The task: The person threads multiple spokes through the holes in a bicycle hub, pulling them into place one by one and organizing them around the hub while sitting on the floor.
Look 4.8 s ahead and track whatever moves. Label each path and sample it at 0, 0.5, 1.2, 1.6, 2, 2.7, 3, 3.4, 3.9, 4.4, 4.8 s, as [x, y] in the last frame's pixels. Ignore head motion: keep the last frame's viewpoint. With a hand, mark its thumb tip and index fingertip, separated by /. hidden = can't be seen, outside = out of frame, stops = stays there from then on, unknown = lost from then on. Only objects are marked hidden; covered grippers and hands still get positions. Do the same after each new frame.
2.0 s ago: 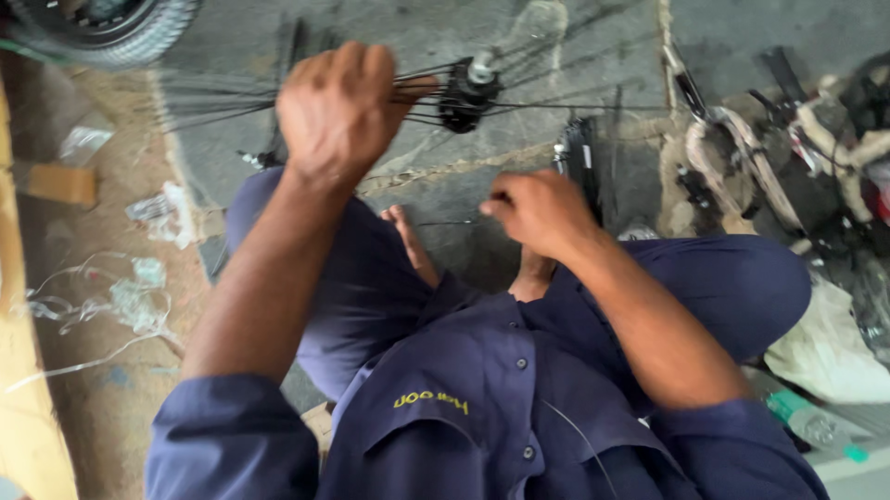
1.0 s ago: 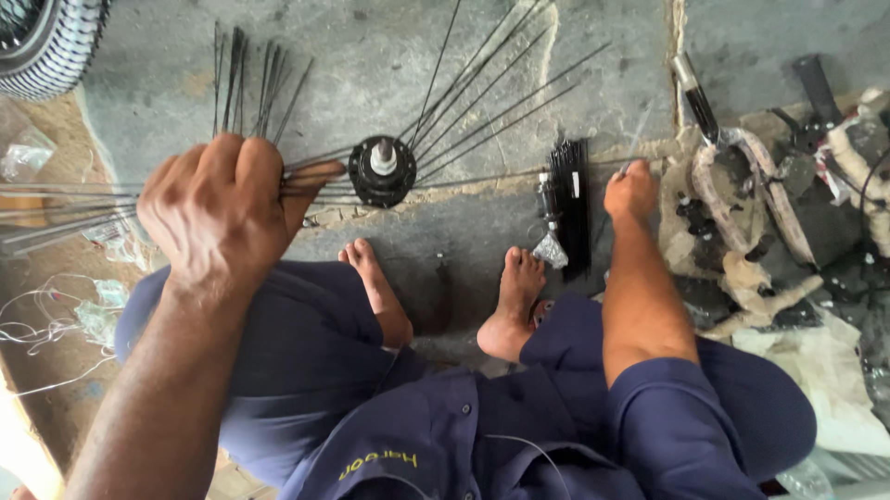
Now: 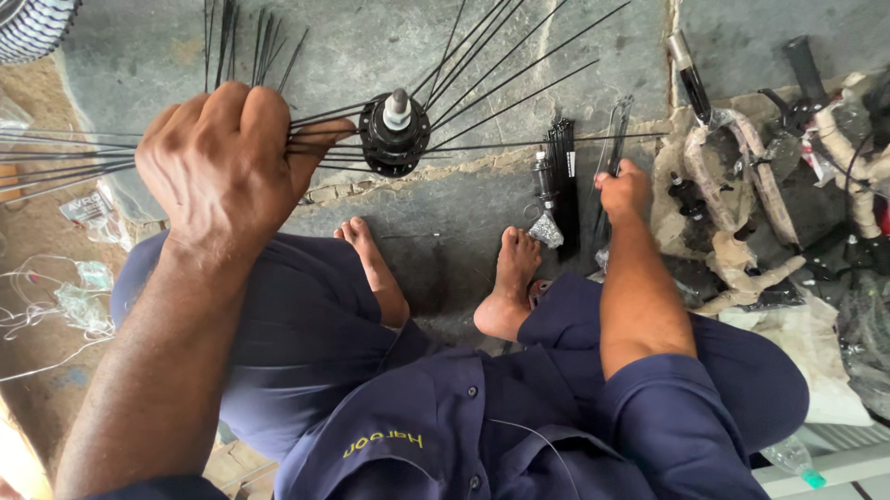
black bicycle hub with threaded spokes: [394, 133] [372, 109] [356, 112] [374, 142] [389, 165] [385, 190] [381, 189] [393, 233] [395, 236] [403, 231] [394, 219]
handful of loose black spokes: [610, 174] [663, 84] [640, 84] [692, 117] [827, 318] [805, 324] [802, 310] [746, 318] [562, 314] [525, 350] [572, 303]
left hand: [343, 134]/[258, 152] [302, 111]/[238, 146] [288, 115]/[221, 153] [324, 133]/[254, 149] [345, 153]/[277, 151] [347, 168]/[277, 164] [348, 168]/[278, 162] [360, 204]/[287, 192] [346, 198]/[294, 194] [362, 202]/[292, 196] [363, 195]/[285, 195]
right hand: [603, 171]/[603, 167] [638, 89]/[643, 79] [610, 87]/[604, 94] [688, 107]/[680, 104] outside [846, 347]/[813, 323] [838, 351]/[814, 334] [755, 336]/[754, 322] [511, 299]/[503, 272] [449, 310]/[443, 286] [508, 296]/[496, 268]

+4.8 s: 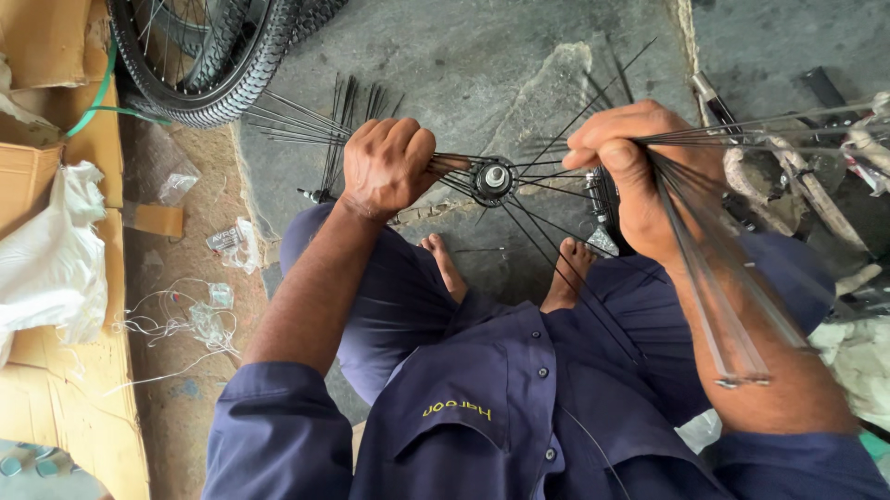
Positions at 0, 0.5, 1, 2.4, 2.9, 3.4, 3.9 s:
handful of loose black spokes: [648, 153] [641, 155] [618, 157] [637, 154] [608, 155] [627, 139] [605, 142]
left hand: [470, 164]/[415, 163] [468, 160]/[417, 154] [469, 154]/[419, 151] [466, 146]/[417, 140] [466, 147]/[418, 143] [465, 151]/[413, 146] [467, 149]/[413, 151]
right hand: [601, 149]/[587, 147] [600, 149]/[586, 150] [564, 120]/[563, 126] [609, 132]/[588, 147] [564, 120]/[559, 137] [589, 121]/[575, 130] [570, 130]/[562, 140]

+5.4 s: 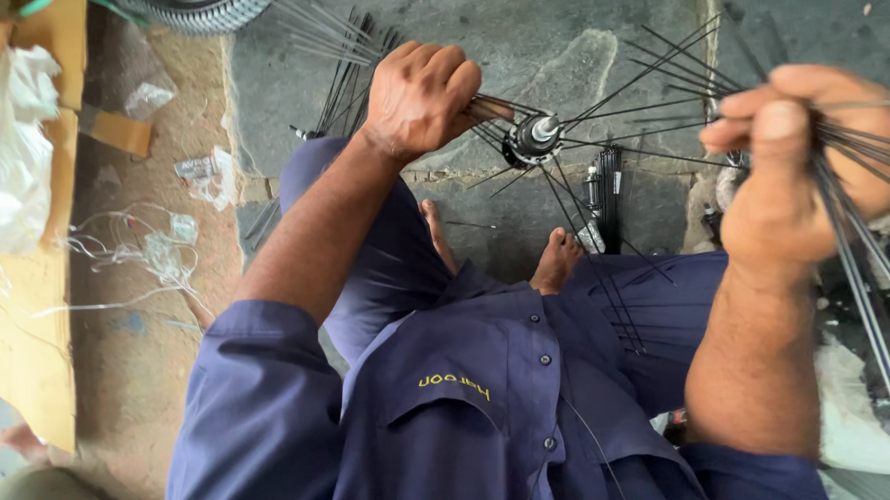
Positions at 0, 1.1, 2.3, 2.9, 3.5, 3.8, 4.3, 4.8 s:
handful of loose black spokes: [814, 132] [649, 138] [791, 201] [847, 199] [768, 180] [743, 161] [719, 155] [729, 164]
left hand: [510, 111]/[453, 91] [502, 109]/[454, 86] [509, 101]/[457, 81] [508, 97]/[458, 79] [507, 99]/[458, 80] [504, 93]/[457, 81] [501, 92]/[459, 82] [510, 99]/[459, 82]
right hand: [761, 110]/[762, 92] [615, 126]/[615, 122] [794, 195]/[760, 192] outside/[850, 229] [739, 170]/[729, 141] [704, 143]/[706, 135] [665, 136]/[673, 121] [697, 148]/[713, 119]

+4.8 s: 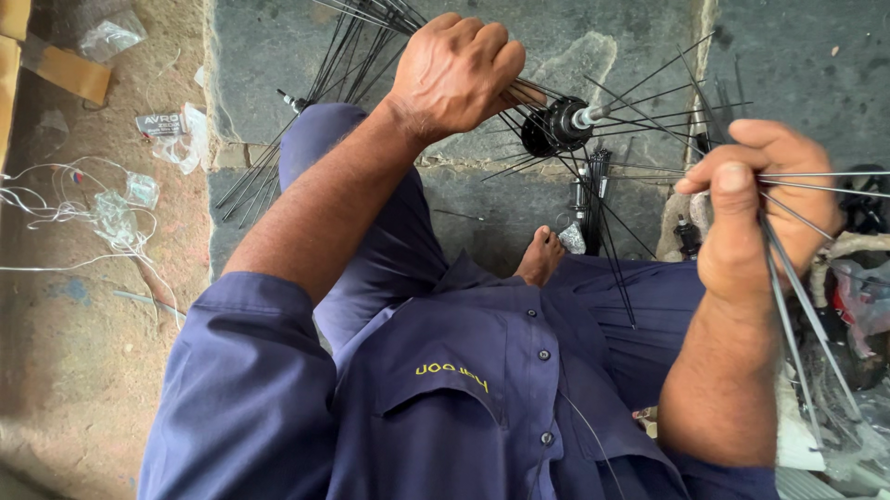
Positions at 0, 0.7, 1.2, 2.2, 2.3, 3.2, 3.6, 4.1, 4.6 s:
black bicycle hub with threaded spokes: [556, 126] [556, 129] [556, 123] [701, 145] [729, 159] [645, 35] [566, 114] [573, 158] [570, 75]
handful of loose black spokes: [759, 189] [676, 175] [726, 191] outside [884, 248] [625, 204] [766, 180] [783, 212] outside
left hand: [540, 93]/[491, 68] [536, 96]/[494, 66] [537, 93]/[493, 63] [757, 57]/[734, 22] [797, 73]/[784, 37] outside [518, 148]/[513, 51] [631, 194]/[625, 169] outside/[579, 12]
right hand: [732, 169]/[748, 143] [650, 157]/[641, 147] [683, 159]/[660, 145] outside/[889, 209] outside/[884, 142] [576, 190]/[580, 208] [744, 173]/[765, 186] [751, 205]/[795, 169] outside

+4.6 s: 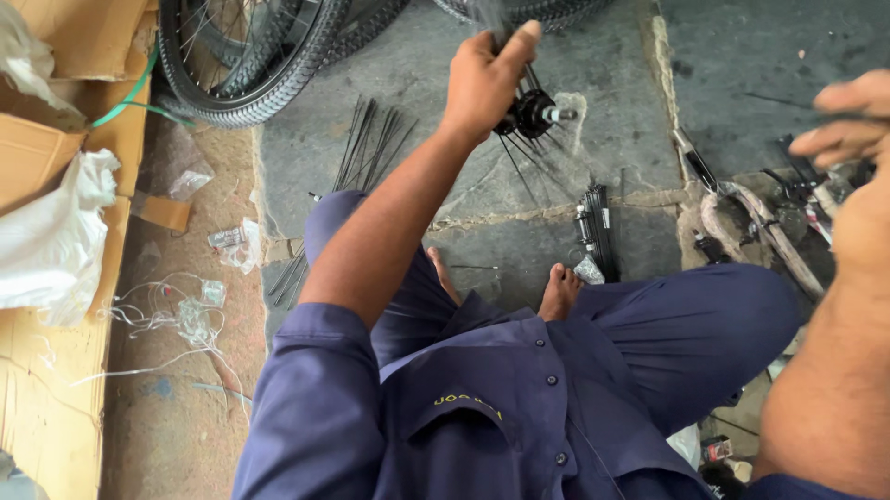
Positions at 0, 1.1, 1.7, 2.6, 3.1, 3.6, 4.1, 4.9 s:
black bicycle hub with threaded spokes: [528, 114] [482, 167] [482, 162] [485, 156] stops
handful of loose black spokes: [848, 114] [753, 97] [604, 82] [589, 121] [673, 107] [617, 110] [590, 104] [566, 102]
left hand: [537, 35]/[522, 67] [472, 98]/[475, 119] [472, 91]/[478, 117] [471, 83]/[478, 109] [464, 81]/[473, 106] stops
right hand: outside/[829, 138] [655, 64]/[643, 70] [558, 64]/[542, 68] [552, 86]/[543, 88] [640, 95]/[618, 82] [589, 97]/[588, 95] [561, 88]/[555, 98] [543, 111]/[543, 119]

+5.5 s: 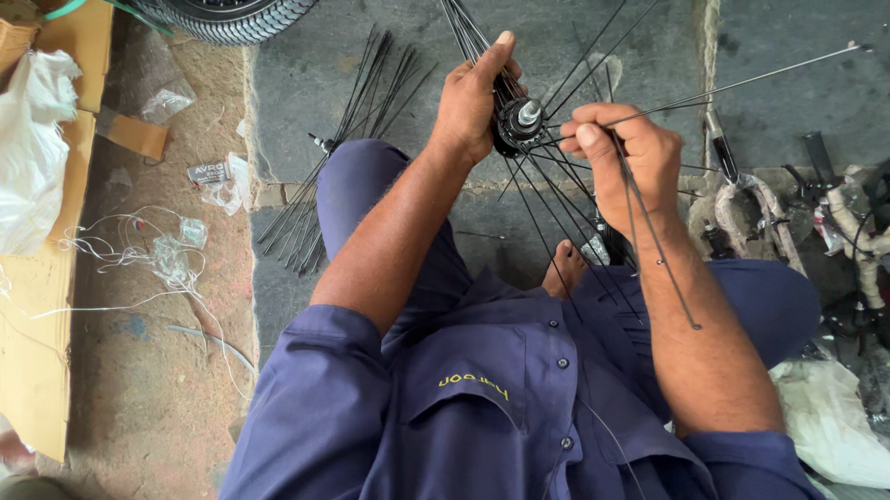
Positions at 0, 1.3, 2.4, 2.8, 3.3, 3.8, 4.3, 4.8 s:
handful of loose black spokes: [616, 132] [764, 128] [684, 133] [627, 92] [604, 91] [615, 92] [630, 87] [682, 117]
right hand: [586, 122]/[578, 115] [736, 115]/[713, 82] [659, 112]/[638, 112] [594, 97]/[590, 89] [559, 122]/[563, 109] [566, 86]/[568, 85] [590, 90]/[586, 84] [649, 106]/[654, 90]

